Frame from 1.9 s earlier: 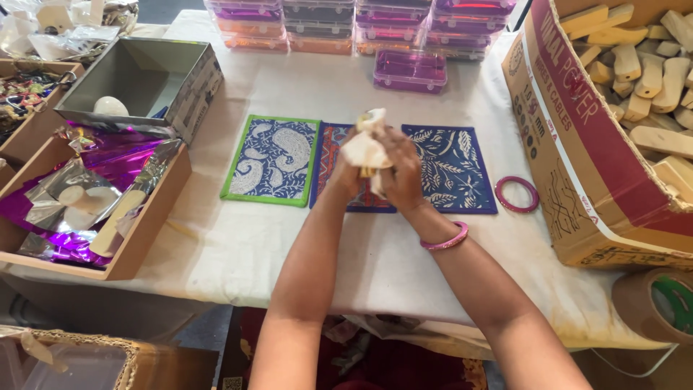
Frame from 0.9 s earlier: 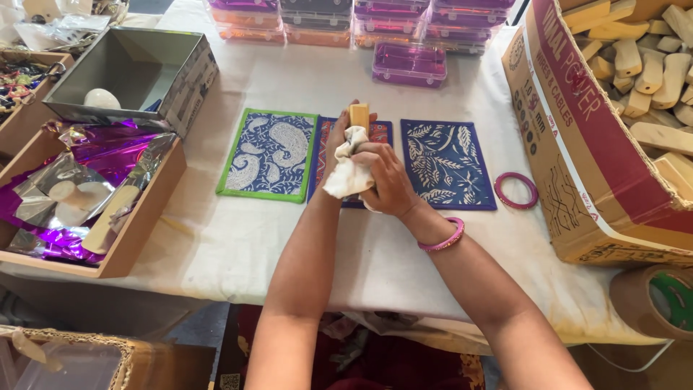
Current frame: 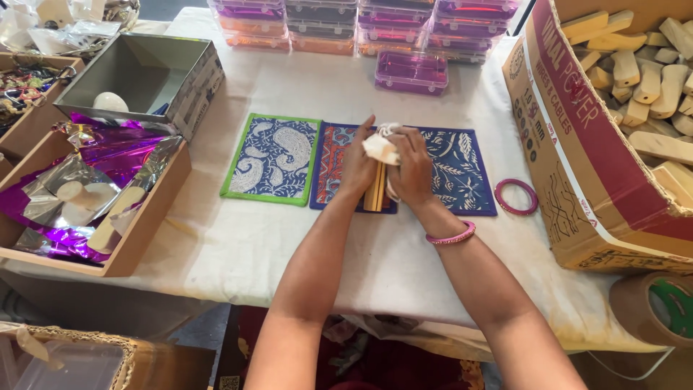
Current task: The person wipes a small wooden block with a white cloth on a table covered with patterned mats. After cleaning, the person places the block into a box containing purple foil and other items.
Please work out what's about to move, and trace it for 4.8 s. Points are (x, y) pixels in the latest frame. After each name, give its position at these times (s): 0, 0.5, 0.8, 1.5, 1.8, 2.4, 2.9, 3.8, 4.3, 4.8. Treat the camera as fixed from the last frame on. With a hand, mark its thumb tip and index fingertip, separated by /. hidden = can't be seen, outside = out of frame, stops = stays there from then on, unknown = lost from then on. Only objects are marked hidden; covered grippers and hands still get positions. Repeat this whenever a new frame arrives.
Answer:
small wooden block: (377, 182) (381, 189) (393, 191) (374, 138) (366, 133) (370, 135) (377, 136) (391, 139) (386, 147) (380, 155)
white cloth: (382, 147) (388, 142) (414, 134) (387, 138) (377, 152) (378, 145) (352, 160) (378, 147) (385, 141) (395, 138)
left hand: (377, 142)/(372, 116) (385, 145)/(385, 146) (418, 181)/(405, 127) (380, 152)/(364, 106) (359, 131)/(351, 114) (362, 126)/(363, 111) (358, 128)/(368, 113) (391, 171)/(385, 112) (382, 170)/(365, 104) (382, 174)/(366, 105)
right hand: (394, 154)/(390, 136) (392, 149)/(394, 129) (408, 135)/(417, 123) (392, 143)/(392, 134) (387, 155)/(384, 135) (385, 151)/(386, 121) (356, 169)/(347, 136) (387, 152)/(394, 133) (390, 149)/(395, 132) (401, 145)/(396, 129)

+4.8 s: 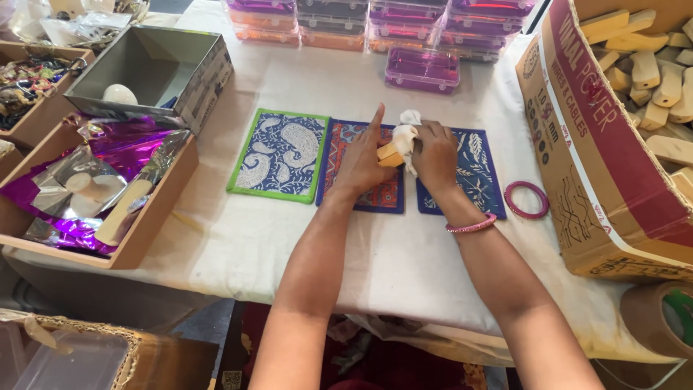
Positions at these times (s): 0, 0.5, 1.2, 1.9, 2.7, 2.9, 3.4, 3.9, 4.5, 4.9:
white cloth: (406, 136) (395, 137) (391, 141) (385, 144) (393, 135) (386, 139) (394, 134) stops
left hand: (392, 173)/(378, 103) (393, 174)/(373, 107) (390, 172)/(375, 109) (390, 173)/(378, 108) (377, 168)/(379, 109) (387, 172)/(378, 110) (379, 162)/(377, 109) (382, 166)/(381, 112) (390, 168)/(389, 121) (391, 170)/(390, 123)
right hand: (411, 144)/(408, 128) (405, 148)/(401, 129) (395, 154)/(393, 134) (383, 158)/(381, 139) (390, 154)/(382, 134) (384, 155)/(383, 136) (376, 151)/(380, 145) (386, 153)/(387, 133) (382, 151)/(390, 131) (392, 143)/(396, 132)

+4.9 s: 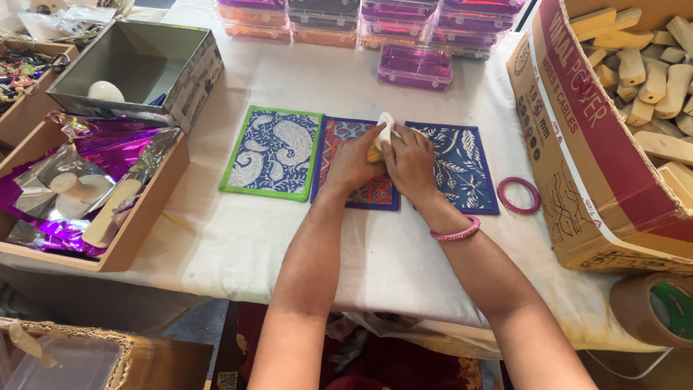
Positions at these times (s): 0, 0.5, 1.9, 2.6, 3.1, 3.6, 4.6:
left hand: (385, 169)/(383, 122) (373, 165)/(373, 107) (379, 167)/(359, 100) (376, 166)/(367, 103) (385, 166)/(369, 104) (377, 164)/(366, 100) (372, 139)/(381, 133)
right hand: (386, 142)/(390, 131) (378, 147)/(385, 132) (381, 153)/(377, 135) (374, 160)/(366, 150) (386, 153)/(381, 134) (384, 153)/(378, 137) (364, 158)/(359, 134)

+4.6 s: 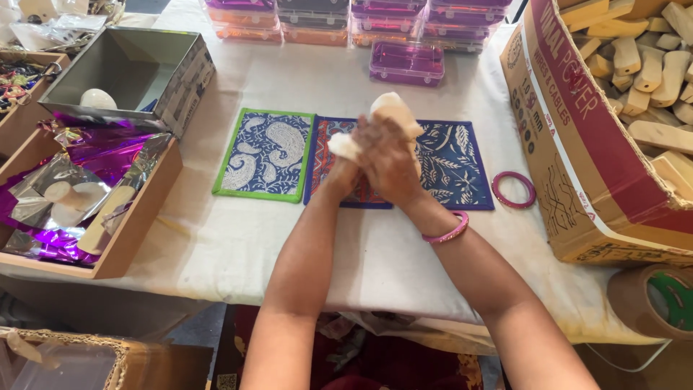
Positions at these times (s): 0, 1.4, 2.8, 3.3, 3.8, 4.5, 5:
small wooden block: hidden (373, 146) (370, 130) (375, 145) (380, 159) (376, 157) (373, 155)
white cloth: (382, 125) (384, 128) (395, 138) (371, 133) (396, 129) (376, 134) (382, 130)
left hand: (367, 137)/(376, 132) (367, 129)/(376, 117) (371, 142)/(353, 108) (380, 165)/(365, 108) (384, 180)/(367, 109) (360, 168)/(361, 107) (382, 171)/(369, 112)
right hand: (358, 156)/(352, 133) (384, 132)/(388, 111) (382, 147)/(392, 135) (371, 150)/(374, 136) (396, 136)/(408, 134) (369, 152)/(372, 128) (387, 138)/(393, 126)

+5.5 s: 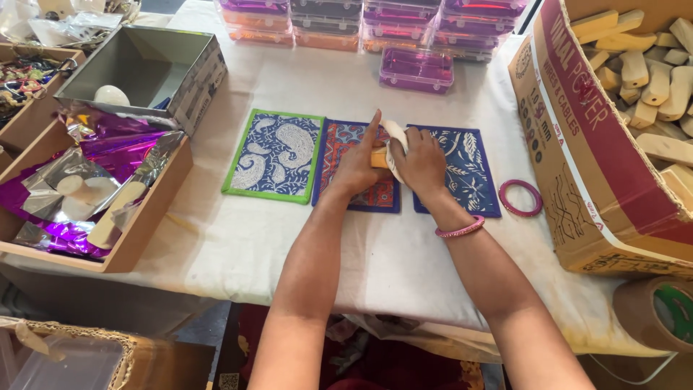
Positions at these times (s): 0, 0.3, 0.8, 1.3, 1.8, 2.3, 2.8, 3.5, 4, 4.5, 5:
small wooden block: (380, 158) (378, 158) (376, 158) (379, 156) (379, 157) (379, 163) (381, 164) (396, 147) (404, 147) (379, 160) hidden
white cloth: (394, 141) (377, 137) (387, 135) (391, 135) (393, 141) (389, 150) (391, 150) (414, 132) (435, 127) (392, 150) (399, 141)
left hand: (391, 179)/(376, 110) (372, 167)/(364, 102) (386, 176)/(369, 107) (389, 175)/(366, 105) (391, 174)/(363, 107) (393, 181)/(365, 113) (392, 183)/(370, 114) (389, 142)/(392, 132) (402, 145)/(400, 134) (391, 175)/(367, 114) (402, 158)/(394, 124)
right hand: (393, 142)/(405, 138) (374, 161)/(372, 145) (384, 151)/(388, 129) (391, 143)/(400, 128) (391, 146)/(395, 130) (386, 155)/(390, 145) (385, 160)/(386, 143) (405, 142)/(413, 126) (430, 129)/(433, 121) (387, 157)/(393, 144) (400, 146)/(406, 126)

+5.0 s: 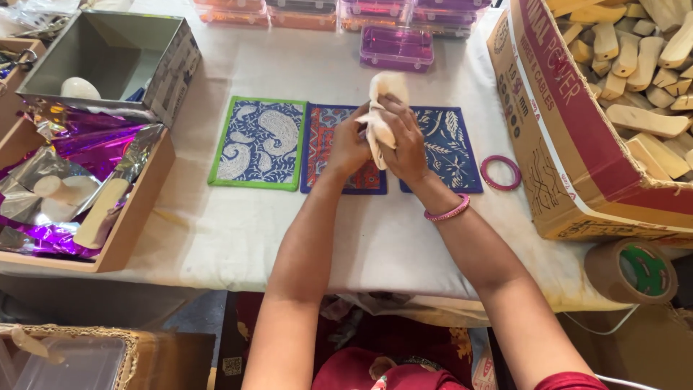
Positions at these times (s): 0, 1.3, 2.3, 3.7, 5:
small wooden block: hidden (368, 158) (366, 134) (370, 142) (338, 117)
white cloth: (382, 117) (385, 130) (389, 131) (379, 114) (342, 157)
left hand: (386, 136)/(376, 101) (372, 118)/(385, 115) (378, 148)/(357, 93) (361, 112)/(365, 94) (319, 109)/(326, 92)
right hand: (384, 123)/(389, 101) (390, 127)/(397, 95) (389, 126)/(396, 116) (386, 125)/(399, 98) (343, 171)/(336, 150)

